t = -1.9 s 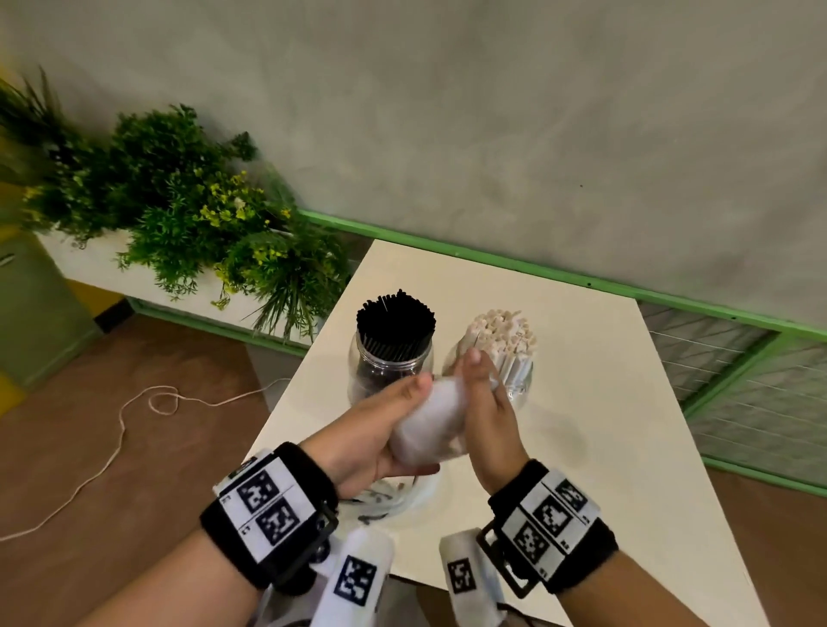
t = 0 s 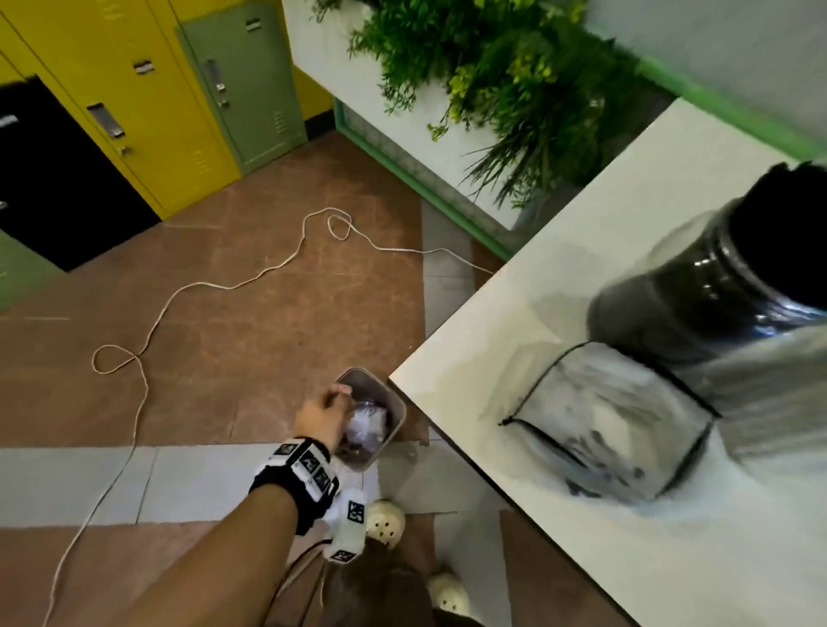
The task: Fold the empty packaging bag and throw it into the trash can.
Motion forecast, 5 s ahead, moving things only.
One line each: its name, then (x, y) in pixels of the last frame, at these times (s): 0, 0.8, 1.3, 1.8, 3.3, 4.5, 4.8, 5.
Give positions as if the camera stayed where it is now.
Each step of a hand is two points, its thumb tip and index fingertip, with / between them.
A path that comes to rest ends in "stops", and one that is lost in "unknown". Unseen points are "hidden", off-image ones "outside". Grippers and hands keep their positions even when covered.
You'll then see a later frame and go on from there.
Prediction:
frosted zip bag with black zipper and lettering: (607, 424) (576, 442) (761, 507) outside (615, 499) (650, 520) (641, 514) (622, 523)

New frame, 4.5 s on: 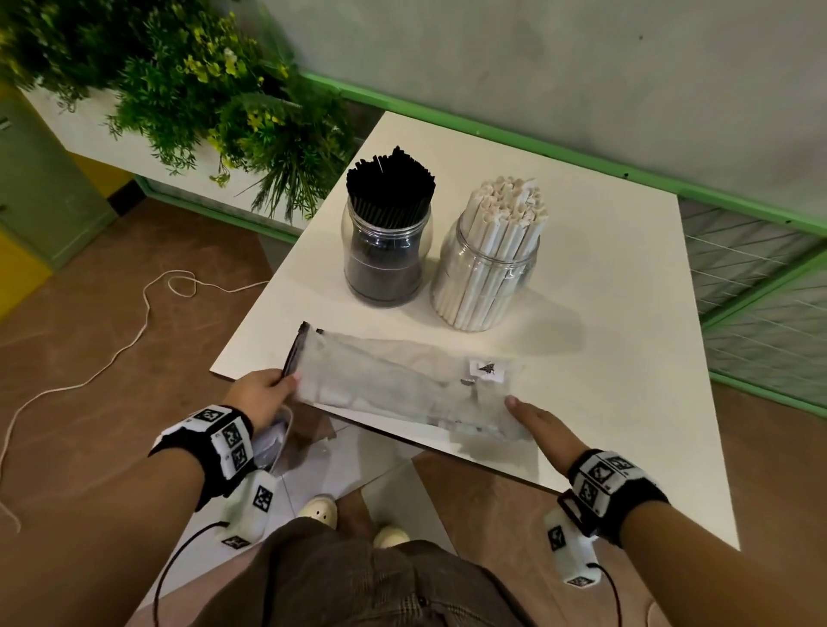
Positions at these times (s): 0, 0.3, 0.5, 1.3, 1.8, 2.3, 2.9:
frosted zip bag with black zipper and lettering: (404, 383) (409, 383) (406, 395) (395, 385) (386, 326) (405, 357) (367, 351)
left hand: (295, 377)/(281, 403) (295, 362)/(286, 383) (293, 369)/(281, 384) (362, 411)/(346, 372) (395, 308)/(376, 292) (394, 320)/(394, 289) (394, 335)/(388, 331)
right hand: (501, 395)/(495, 407) (501, 422)/(505, 429) (507, 397)/(509, 431) (443, 396)/(444, 369) (408, 340)/(428, 280) (404, 373)/(398, 341) (362, 388)/(386, 312)

